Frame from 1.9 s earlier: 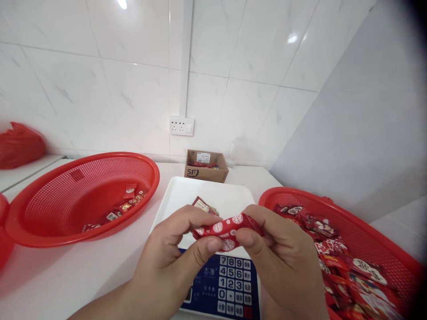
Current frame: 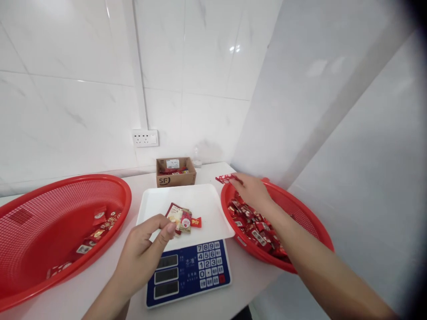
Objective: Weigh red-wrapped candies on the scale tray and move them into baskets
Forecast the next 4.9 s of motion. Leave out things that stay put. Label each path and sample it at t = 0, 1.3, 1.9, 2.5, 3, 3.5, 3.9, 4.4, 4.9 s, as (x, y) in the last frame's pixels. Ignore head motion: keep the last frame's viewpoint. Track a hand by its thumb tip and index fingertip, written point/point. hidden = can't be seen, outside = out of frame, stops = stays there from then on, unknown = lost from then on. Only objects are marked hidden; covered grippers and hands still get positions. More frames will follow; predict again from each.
red candy packet with white round patterns: hidden (245, 208) (200, 225) (204, 202) (225, 196) (222, 202) (222, 179) hidden hidden
slim dark red candy with white label: hidden hidden (225, 261) (212, 246) (195, 222) (194, 221) (197, 227) (193, 229) (197, 213)
left hand: (176, 223)/(174, 239) (190, 222)/(186, 234) (199, 221)/(197, 225) (213, 246)/(205, 214) (194, 219)/(197, 214) (196, 226)/(197, 220) (193, 227)/(198, 219) (189, 228)/(195, 222) (186, 218)/(191, 213)
right hand: (231, 179)/(228, 181) (243, 214)/(240, 209) (200, 240)/(195, 231) (202, 214)/(203, 222) (221, 207)/(221, 213) (223, 210)/(228, 218) (222, 183)/(226, 184) (211, 197)/(214, 198) (204, 216)/(198, 215)

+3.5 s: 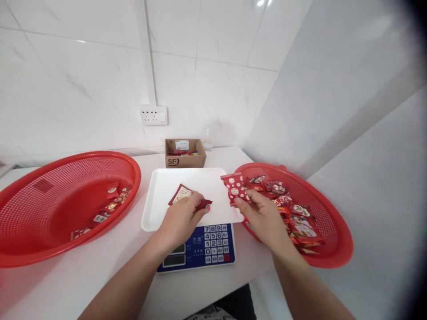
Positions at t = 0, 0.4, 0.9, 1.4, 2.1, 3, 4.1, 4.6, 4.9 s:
red candy packet with white round patterns: (235, 188) (233, 163) hidden hidden hidden hidden hidden hidden hidden
slim dark red candy with white label: (203, 204) (205, 210) (201, 211) (206, 196) (207, 200) stops
puffy red candy packet with gold print: hidden hidden hidden hidden hidden hidden (216, 215) (227, 244) (231, 240)
left hand: (205, 208)/(206, 203) (202, 209)/(206, 201) (197, 210)/(203, 204) (194, 200)/(199, 195) (181, 199)/(186, 195) (190, 195)/(192, 190) (222, 224)/(206, 230) (234, 262)/(211, 264) (219, 266)/(211, 254)
right hand: (235, 195)/(240, 204) (234, 167)/(237, 168) (221, 181)/(224, 182) (213, 199)/(206, 198) (255, 195)/(250, 199) (265, 186)/(262, 186) (219, 215)/(218, 214) (239, 273)/(220, 236) (235, 249)/(225, 234)

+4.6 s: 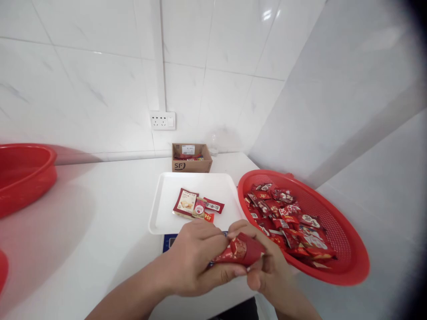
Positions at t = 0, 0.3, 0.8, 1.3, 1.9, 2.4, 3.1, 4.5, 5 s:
puffy red candy packet with gold print: (239, 251) (243, 247) (241, 218) (217, 199) (209, 196) (209, 196) (211, 195) (203, 196) (206, 190)
cream snack packet with dark red border: (186, 202) (186, 202) (186, 202) (186, 202) (186, 202) (186, 202) (189, 197) (121, 200) (127, 200)
red plastic basket: (2, 269) (2, 269) (2, 269) (2, 269) (80, 205) (102, 187) (107, 186) stops
left hand: (246, 269)/(221, 270) (233, 271)/(222, 261) (171, 207)/(184, 214) (196, 226)/(199, 211) unknown
right hand: (252, 281)/(230, 242) (246, 256)/(235, 240) (236, 212)/(235, 215) (214, 208)/(208, 198) (237, 231)/(231, 225) (211, 216)/(203, 205) (211, 197)/(202, 184) (212, 202)/(197, 192) (215, 194)/(203, 193)

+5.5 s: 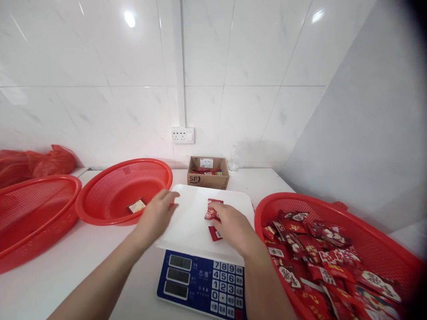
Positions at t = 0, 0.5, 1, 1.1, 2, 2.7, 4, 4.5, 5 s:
puffy red candy packet with gold print: (213, 210) (210, 212) (210, 214) (211, 214) (228, 190) (216, 198) hidden hidden hidden
small bright red candy with yellow lettering: (172, 215) (147, 197) stops
left hand: (176, 204)/(181, 199) (202, 229)/(206, 225) (217, 248)/(221, 239) (218, 249)/(222, 239) (210, 225)/(215, 230) (171, 204)/(173, 194) (170, 212)/(166, 182) unknown
right hand: (218, 218)/(208, 210) (216, 218)/(205, 217) (218, 218)/(210, 216) (218, 217)/(212, 215) (240, 183)/(230, 182) (214, 201)/(214, 188) (224, 278)/(215, 250) outside (286, 278)/(271, 246)

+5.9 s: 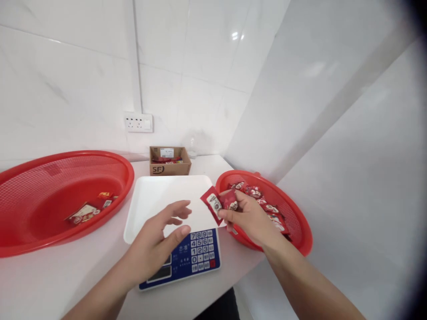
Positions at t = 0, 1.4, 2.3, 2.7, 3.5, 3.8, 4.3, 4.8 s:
long red candy with white label: (213, 204) (146, 216) (159, 219) (157, 218) (152, 223) (160, 212) (169, 223) (165, 224)
dark red candy with white heart label: (230, 201) (201, 222) (199, 235) (199, 225) (205, 211) (205, 207) (189, 211) (189, 211)
gold and red snack packet: hidden (254, 226) (254, 226) (254, 226) (254, 226) (254, 226) (254, 226) (243, 222)
left hand: (187, 223)/(188, 204) (162, 221)/(165, 213) (160, 221)/(167, 242) (163, 220)/(173, 230) (155, 229)/(163, 229) (163, 219)/(173, 212) (164, 217)/(177, 217) (174, 220)/(180, 210)
right hand: (215, 210)/(220, 204) (201, 219)/(190, 204) (192, 219)/(191, 240) (193, 218)/(187, 225) (196, 221)/(192, 193) (197, 211)/(197, 187) (210, 212)/(207, 195) (240, 228)/(231, 214)

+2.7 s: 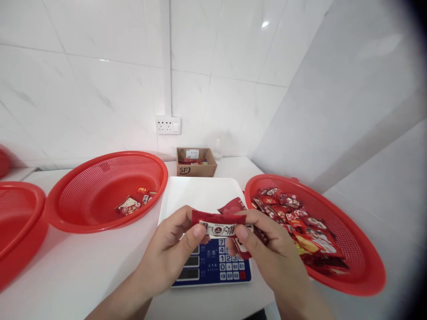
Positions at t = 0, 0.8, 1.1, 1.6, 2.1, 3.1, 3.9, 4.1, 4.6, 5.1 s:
long red candy with white label: (218, 226) (215, 231) (210, 217) (204, 226) stops
dark red candy with white heart label: (239, 233) (245, 218) (241, 213) (220, 215) stops
gold and red snack packet: (305, 243) (305, 243) (305, 243) (305, 243) (289, 237) (261, 226) (194, 192) (210, 211) (214, 214) (205, 200)
small red patterned candy: hidden hidden hidden hidden hidden (274, 199) (234, 208) hidden hidden hidden
left hand: (202, 223)/(209, 234) (192, 230)/(202, 232) (198, 221)/(208, 215) (194, 218)/(206, 219) (205, 222)/(210, 212) (226, 237)/(227, 208) (188, 197)/(179, 186) (199, 214)/(199, 206) (195, 217)/(206, 211) (205, 226)/(208, 208)
right hand: (233, 225)/(225, 231) (234, 228)/(231, 197) (232, 216)/(231, 191) (241, 218)/(237, 199) (276, 240)/(264, 222) (276, 213)/(278, 207) (235, 219)/(224, 209) (234, 216)/(224, 203) (223, 211)/(218, 205) (219, 208)/(214, 197)

